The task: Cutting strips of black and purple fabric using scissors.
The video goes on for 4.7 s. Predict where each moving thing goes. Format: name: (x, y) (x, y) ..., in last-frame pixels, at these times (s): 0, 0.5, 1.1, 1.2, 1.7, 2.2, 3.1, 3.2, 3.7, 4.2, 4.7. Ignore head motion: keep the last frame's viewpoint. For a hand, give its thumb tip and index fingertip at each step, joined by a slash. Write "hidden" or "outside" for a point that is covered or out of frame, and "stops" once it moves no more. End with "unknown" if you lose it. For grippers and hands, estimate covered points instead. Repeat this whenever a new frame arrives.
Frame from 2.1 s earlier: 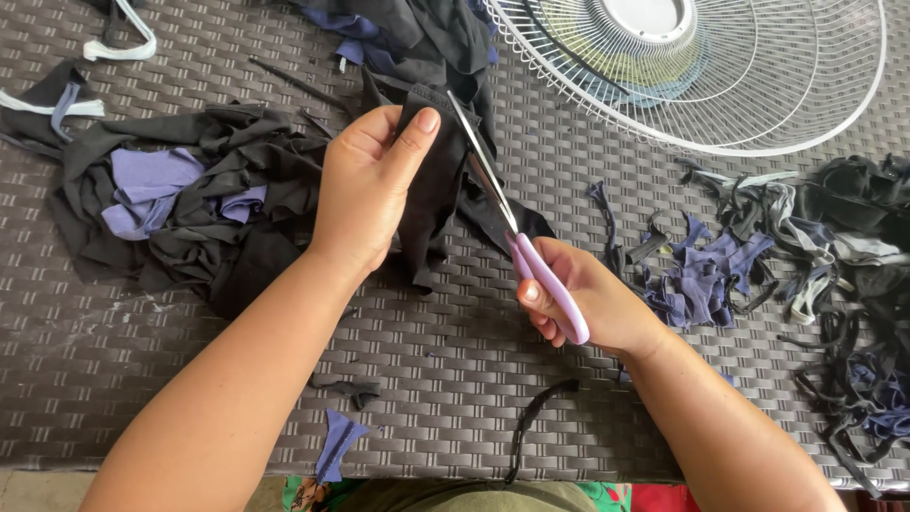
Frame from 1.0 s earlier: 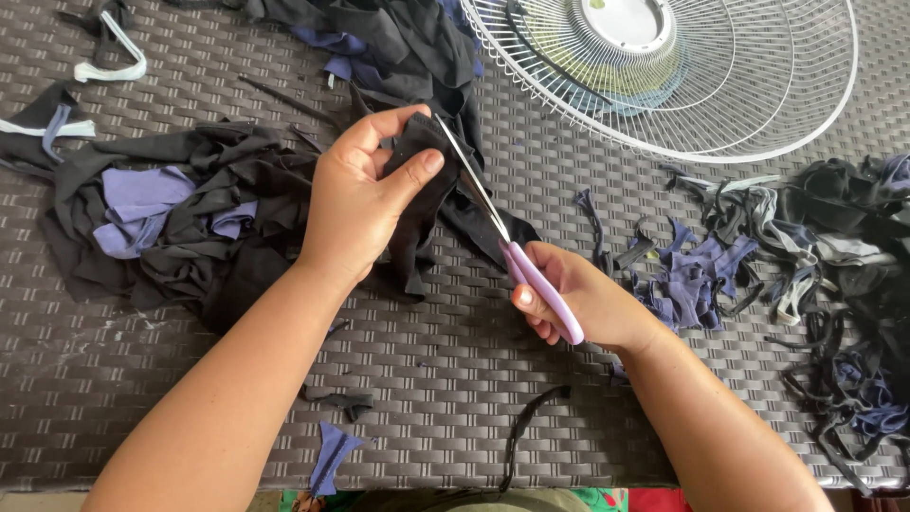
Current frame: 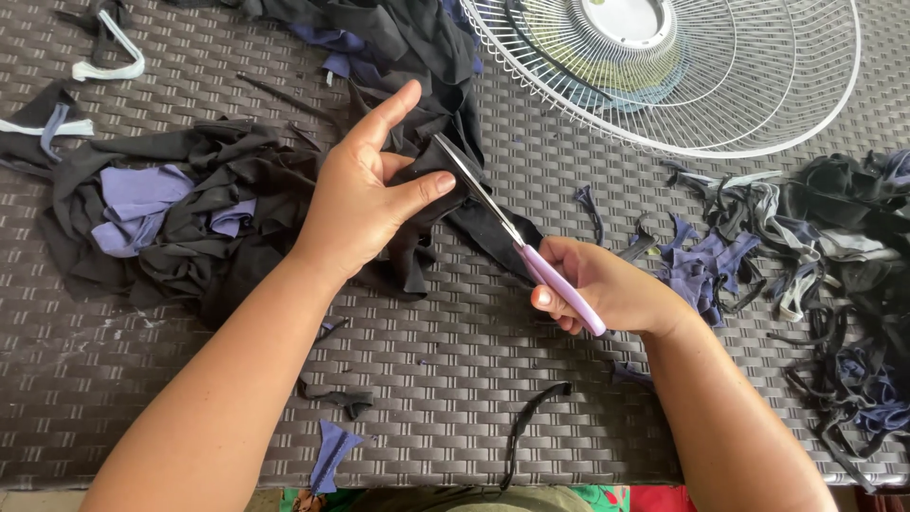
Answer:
scissors with lilac handles: (522, 246) (526, 240) (522, 238) (521, 235) (525, 237) (529, 244) (528, 256) (531, 258) (527, 269) (529, 271) (522, 228)
long black fabric strip: (422, 216) (422, 215) (428, 199) (428, 200) (422, 200) (411, 210) (408, 236) (408, 239) (402, 261) (398, 265) (436, 223)
left hand: (447, 181)/(414, 83) (451, 186)/(417, 89) (429, 147)/(435, 149) (433, 150)/(438, 151) (427, 145)/(438, 154) (431, 159)/(437, 165) (433, 197)/(438, 196) (430, 199)/(436, 198) (438, 237)/(446, 225) (437, 243)/(440, 237) (447, 163)/(448, 151)
right hand: (530, 296)/(540, 286) (539, 291)/(555, 286) (534, 284)/(536, 282) (534, 280)/(536, 281) (540, 285)/(550, 284) (541, 294)/(553, 287) (545, 302)/(545, 289) (548, 308)/(548, 292) (543, 318)/(557, 299) (545, 320)/(570, 305) (526, 275)/(521, 267)

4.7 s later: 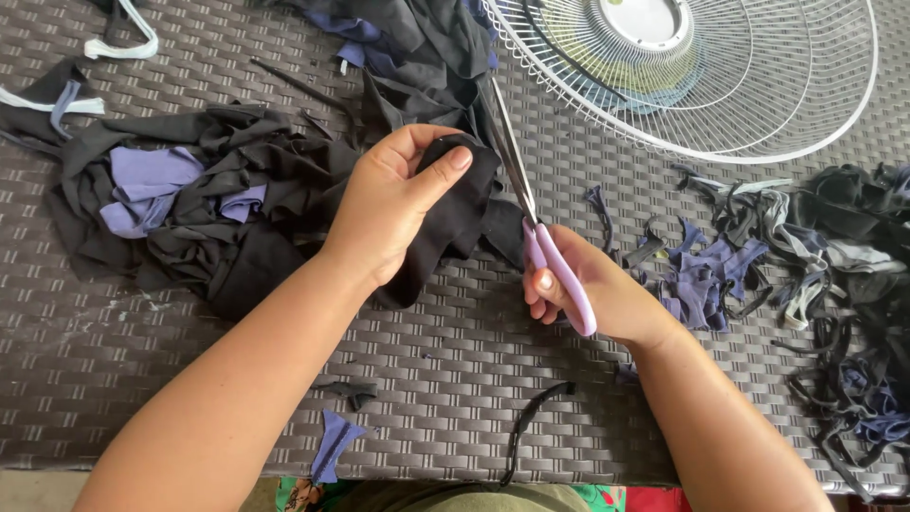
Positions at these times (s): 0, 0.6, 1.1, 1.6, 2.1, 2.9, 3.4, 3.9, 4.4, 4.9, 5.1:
scissors with lilac handles: (533, 225) (521, 237) (515, 239) (518, 246) (522, 241) (548, 215) (849, 190) (893, 217) (866, 161) (858, 162) (763, 150)
long black fabric strip: (448, 216) (447, 212) (443, 208) (422, 198) (436, 210) (435, 227) (605, 199) (681, 187) (650, 215) (607, 195) (591, 187)
left hand: (463, 156)/(464, 145) (461, 157)/(461, 124) (449, 145)/(447, 122) (422, 120)/(427, 114) (445, 139)/(449, 133) (456, 162)/(464, 155) (487, 266)/(504, 242) (382, 140)/(390, 135) (517, 248)/(520, 237) (558, 165)/(553, 161) (561, 149)/(593, 167)
right hand: (536, 272)/(530, 264) (532, 287)/(514, 274) (516, 289)/(520, 285) (519, 300)/(533, 294) (528, 295)/(529, 290) (551, 279)/(544, 262) (760, 172)/(766, 185) outside (754, 186)/(789, 170) (742, 190)/(820, 182) (658, 193)/(677, 171)

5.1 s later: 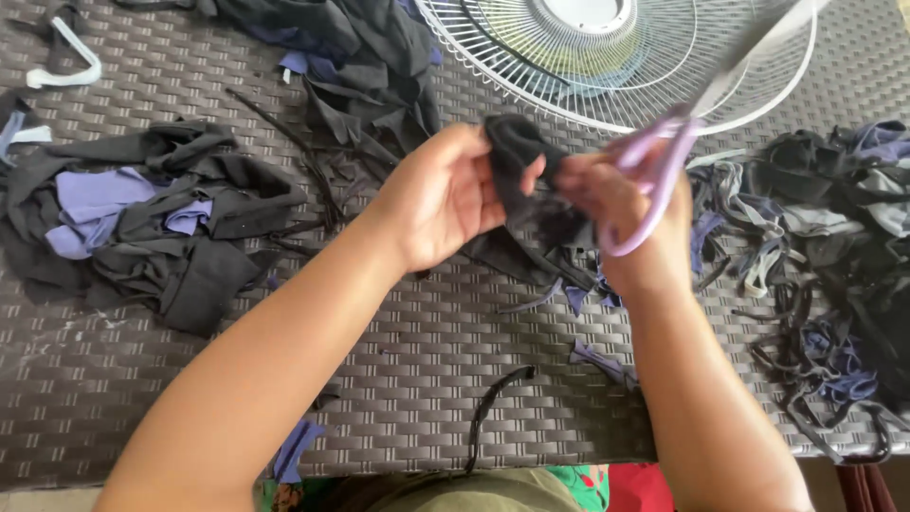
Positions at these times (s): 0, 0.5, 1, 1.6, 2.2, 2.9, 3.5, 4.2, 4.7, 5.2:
scissors with lilac handles: (690, 117) (547, 171) (595, 147) (574, 161) (554, 164) (605, 154) (567, 172) (560, 181) (581, 169) (606, 167)
long black fabric strip: (529, 168) (469, 252) (486, 216) (485, 244) (395, 257) (465, 246) (496, 274) (495, 273) (489, 267) (499, 271)
left hand: (491, 132)/(526, 147) (391, 173)/(454, 186) (477, 222)/(485, 194) (485, 230)/(466, 217) (371, 256)/(416, 251) (420, 182)/(431, 167) (487, 268)/(456, 255) (489, 253)/(468, 235) (474, 226)/(476, 213) (479, 272)/(456, 250)
right hand: (595, 167)/(614, 145) (518, 249)/(511, 205) (533, 224)/(548, 182) (513, 232)/(539, 191) (511, 234)/(506, 200) (543, 241)/(539, 201) (513, 233)/(537, 199) (516, 236)/(546, 199) (506, 243)/(507, 202) (522, 231)/(552, 196)

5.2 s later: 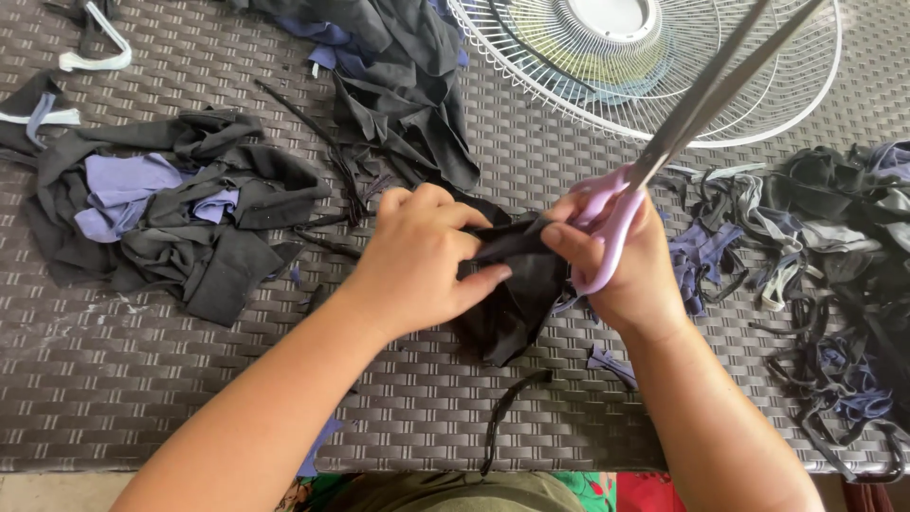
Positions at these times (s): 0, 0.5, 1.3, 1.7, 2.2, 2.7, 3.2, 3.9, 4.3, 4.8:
scissors with lilac handles: (636, 178) (644, 172) (606, 168) (636, 157) (576, 173) (469, 231) (473, 227) (477, 233) (483, 226) (497, 230)
long black fabric strip: (522, 277) (513, 252) (506, 278) (514, 271) (465, 252) (408, 201) (412, 205) (392, 214) (400, 213) (377, 211)
left hand: (501, 277)/(479, 254) (538, 265)/(502, 189) (518, 249)/(505, 226) (518, 242)/(517, 251) (476, 194)/(478, 195) (392, 123)/(411, 124) (389, 124)/(408, 122) (373, 111)/(397, 118) (394, 125)/(414, 121) (373, 109)/(397, 104)
right hand: (547, 238)/(578, 204) (559, 223)/(584, 193) (542, 231)/(551, 197) (555, 209)/(572, 196) (526, 231)/(538, 204) (470, 284)/(458, 271) (467, 278)/(472, 281) (476, 286)/(483, 287) (490, 273)/(490, 276) (503, 276)/(514, 278)

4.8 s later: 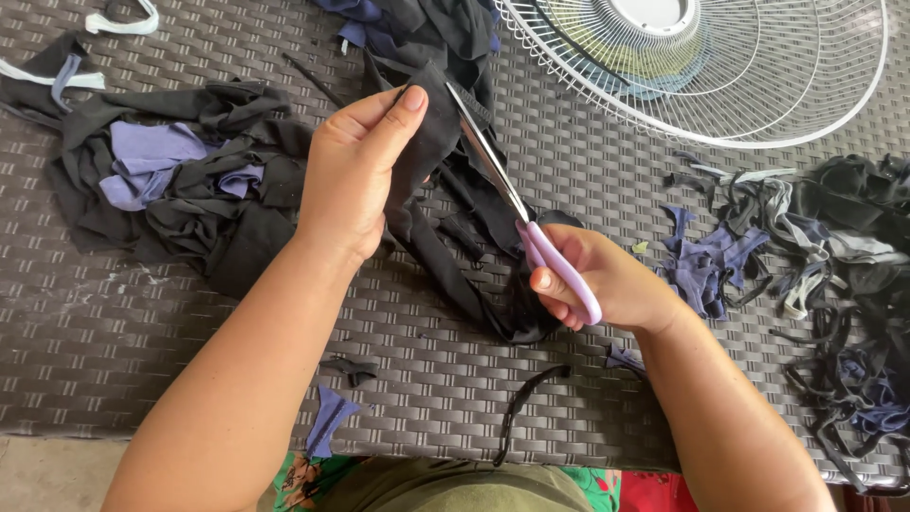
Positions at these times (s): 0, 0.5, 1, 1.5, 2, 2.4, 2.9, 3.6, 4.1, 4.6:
scissors with lilac handles: (528, 225) (542, 225) (559, 233) (562, 241) (561, 244) (561, 248) (558, 244) (582, 183) (627, 169) (598, 165)
long black fabric strip: (411, 199) (418, 209) (419, 225) (435, 229) (437, 267) (435, 274) (436, 276) (422, 235) (534, 244) (459, 190)
left hand: (416, 93)/(439, 91) (441, 121)/(459, 129) (459, 142)/(471, 157) (471, 173)/(478, 183) (484, 207)/(494, 198) (478, 216)/(487, 212) (475, 223)/(486, 222) (442, 134)/(447, 116) (550, 247)/(541, 202) (427, 125)/(438, 104)
right hand: (533, 272)/(541, 274) (551, 273)/(562, 273) (568, 282)/(578, 274) (571, 290)/(578, 276) (571, 297)/(595, 281) (571, 300)/(597, 283) (576, 301)/(599, 286) (576, 233)/(610, 204) (568, 239)/(596, 198) (543, 227)/(547, 191)

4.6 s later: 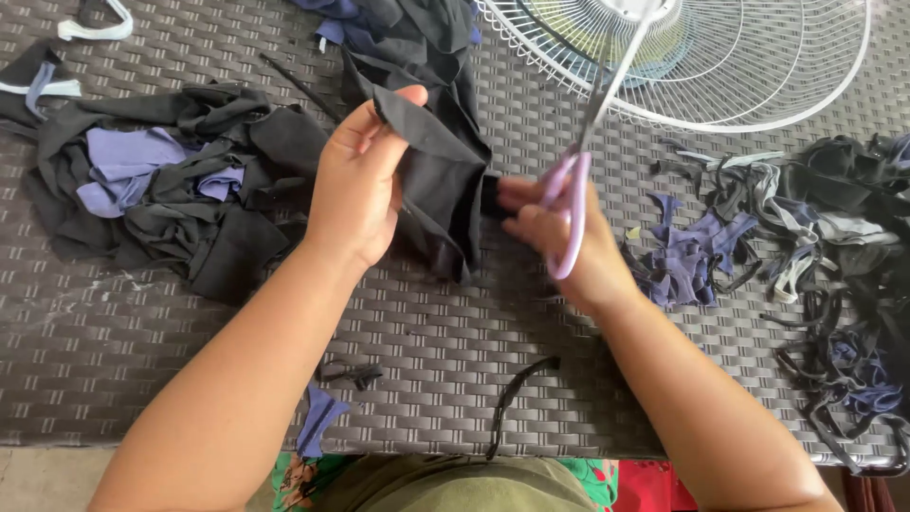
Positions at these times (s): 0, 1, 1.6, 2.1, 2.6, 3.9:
scissors with lilac handles: (580, 154) (637, 151) (589, 148) (599, 158) (624, 153) (618, 164)
long black fabric strip: (441, 185) (506, 234) (500, 210) (515, 225) (509, 215) (513, 234)
left hand: (404, 121)/(415, 99) (507, 200)/(512, 193) (492, 179)/(479, 178) (517, 218)/(515, 190) (520, 223)/(521, 189) (523, 228)/(538, 182)
right hand: (527, 219)/(531, 182) (554, 206)/(584, 177) (541, 206)/(568, 195) (537, 215)/(569, 193) (547, 214)/(578, 184) (542, 222)/(575, 193)

